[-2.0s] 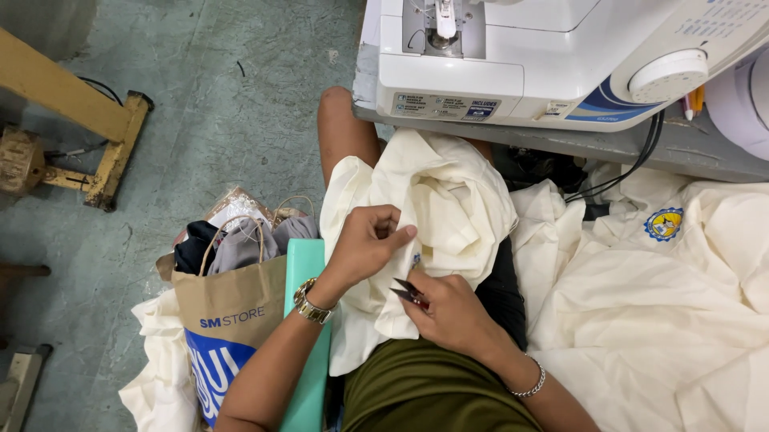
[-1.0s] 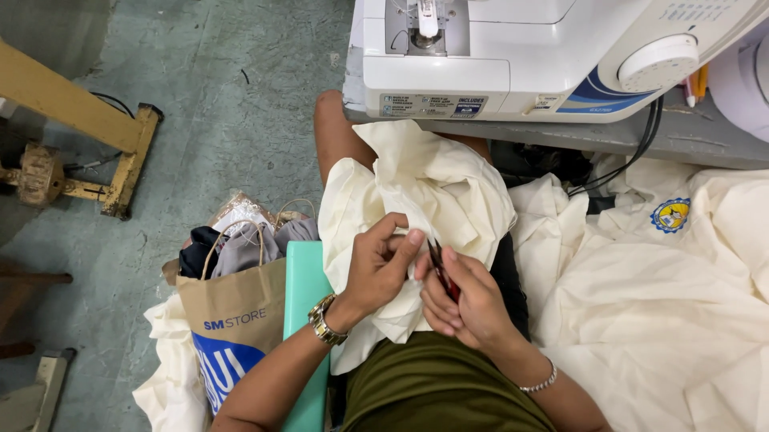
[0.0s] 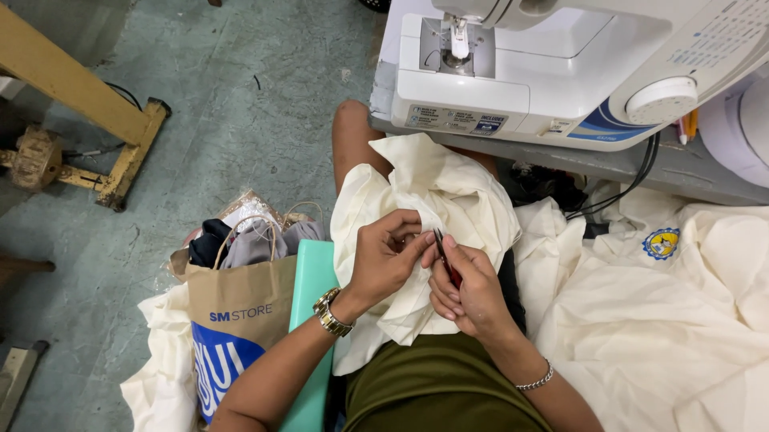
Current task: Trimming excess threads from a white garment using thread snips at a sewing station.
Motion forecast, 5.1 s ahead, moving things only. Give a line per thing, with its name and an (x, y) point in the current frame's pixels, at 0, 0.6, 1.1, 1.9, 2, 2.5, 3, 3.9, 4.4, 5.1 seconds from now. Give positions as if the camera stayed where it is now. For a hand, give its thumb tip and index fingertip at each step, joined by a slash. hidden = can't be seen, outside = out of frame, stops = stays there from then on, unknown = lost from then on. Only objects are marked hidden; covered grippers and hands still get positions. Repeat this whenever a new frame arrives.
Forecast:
left hand: (432, 233)/(428, 230) (430, 234)/(431, 231) (436, 242)/(443, 231) (446, 238)/(449, 245) (446, 239)/(449, 246) (443, 238)/(446, 237) (449, 240)/(444, 240) (447, 249)/(441, 250) (442, 245)/(446, 246) (450, 245)/(445, 252)
right hand: (449, 236)/(420, 263) (451, 236)/(422, 264) (461, 237)/(434, 264) (462, 246)/(442, 279) (462, 246)/(444, 281) (465, 243)/(443, 274) (465, 244)/(447, 279) (461, 248)/(443, 281) stops

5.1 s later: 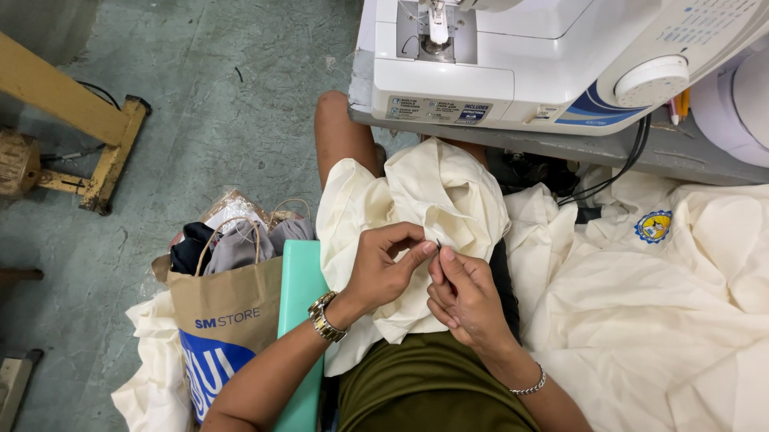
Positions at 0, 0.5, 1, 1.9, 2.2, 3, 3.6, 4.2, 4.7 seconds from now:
white garment with logo: (416, 215) (414, 214) (417, 225) (399, 277) (406, 277) (411, 275) stops
red-handled thread snips: (441, 259) (441, 261) (466, 253) (520, 236) (542, 255) (497, 260) (546, 248) (487, 260) (484, 250)
left hand: (436, 242)/(431, 250) (435, 241)/(434, 249) (410, 230)/(415, 237) (444, 246)/(441, 197) (468, 257)/(460, 243) (449, 230)/(456, 229) (456, 238)/(462, 235) (452, 222)/(461, 219) (460, 233)/(469, 233)
right hand: (448, 246)/(434, 283) (448, 245)/(436, 281) (454, 247)/(444, 256) (498, 238)/(485, 243) (519, 253)/(506, 257) (485, 259)/(480, 252) (526, 223)/(516, 229) (480, 249)/(472, 260) (477, 242)/(472, 254)

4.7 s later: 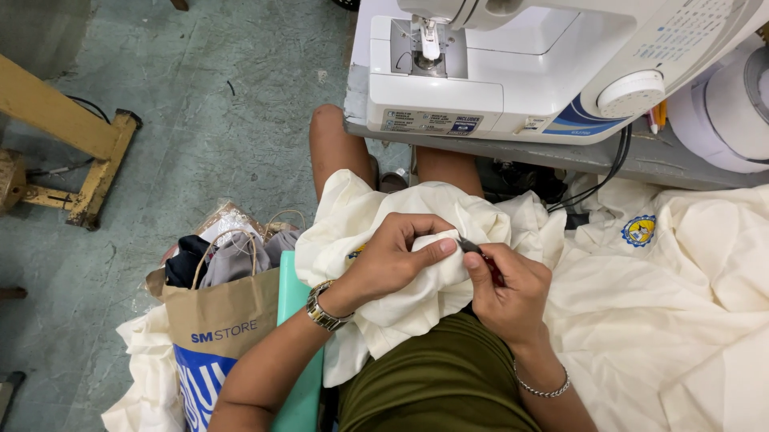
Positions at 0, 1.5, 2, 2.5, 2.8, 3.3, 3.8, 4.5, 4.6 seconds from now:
white garment with logo: (415, 286) (409, 284) (415, 291) (413, 294) (415, 290) (415, 287) (413, 292) (378, 311) (379, 306)
red-handled thread snips: (481, 256) (493, 254) (505, 263) (477, 254) (488, 247) (476, 252) (465, 256) (476, 244) (489, 255)
left hand: (458, 240)/(466, 239) (446, 231)/(446, 231) (460, 244)/(463, 236) (453, 245)/(458, 240) (453, 242)/(456, 236) (449, 237)/(452, 232) (450, 249)/(454, 243) (412, 260)/(426, 246) (394, 265)/(411, 247)
right hand: (474, 248)/(470, 260) (477, 242)/(471, 245) (495, 248)/(491, 239) (463, 247)/(465, 257) (496, 245)/(474, 261) (481, 257)/(455, 264) (461, 253)/(454, 263) (448, 265)/(449, 229) (451, 265)/(467, 264)

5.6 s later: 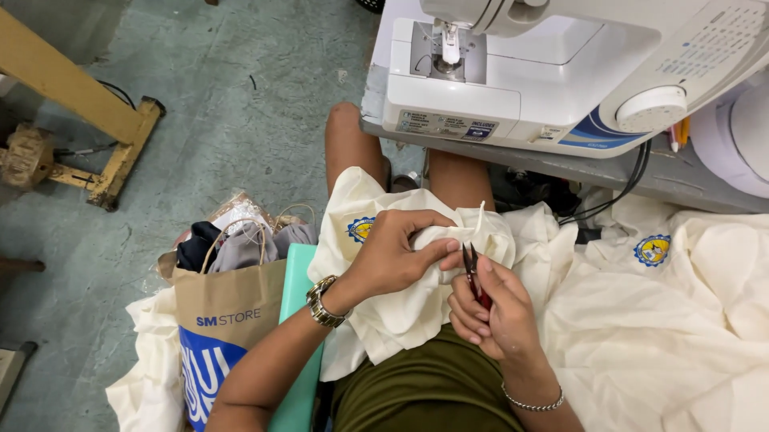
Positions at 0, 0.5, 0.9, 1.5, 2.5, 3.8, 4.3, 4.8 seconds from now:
left hand: (455, 237)/(453, 249) (451, 240)/(455, 242) (446, 248)/(458, 240) (446, 251)/(462, 232) (455, 247)/(465, 243) stops
right hand: (482, 259)/(443, 268) (475, 260)/(439, 265) (468, 260)/(442, 275) (476, 259)/(444, 276) (478, 263)/(458, 297) (478, 254)/(459, 286) stops

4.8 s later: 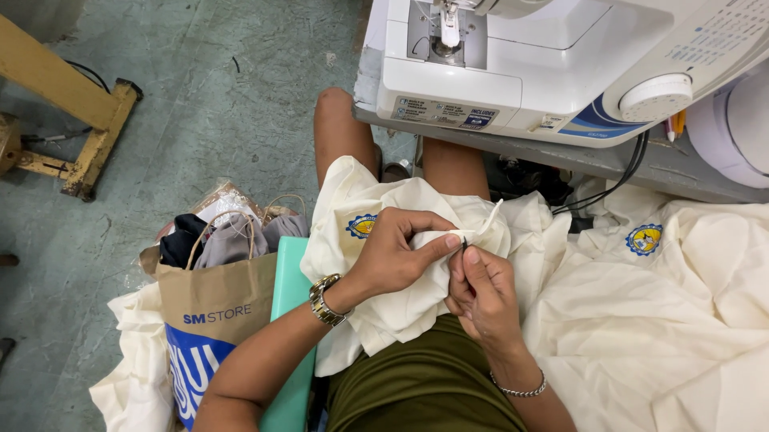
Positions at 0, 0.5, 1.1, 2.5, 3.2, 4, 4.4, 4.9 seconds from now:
red-handled thread snips: (465, 256) (465, 253) (462, 252) (461, 260) (463, 258) (461, 254) (466, 258) (521, 254)
left hand: (458, 237)/(466, 233) (460, 237)/(466, 235) (457, 238)/(464, 236) (454, 239)/(462, 236) (454, 241)/(463, 244) (450, 242)/(461, 243) (447, 238)/(458, 240) (465, 247)/(473, 253)
right hand: (474, 248)/(456, 280) (475, 249)/(457, 280) (472, 251)/(456, 283) (470, 245)/(449, 272) (472, 249)/(443, 270) (469, 250)/(455, 281) (476, 252)/(456, 275) (494, 236)/(485, 255)

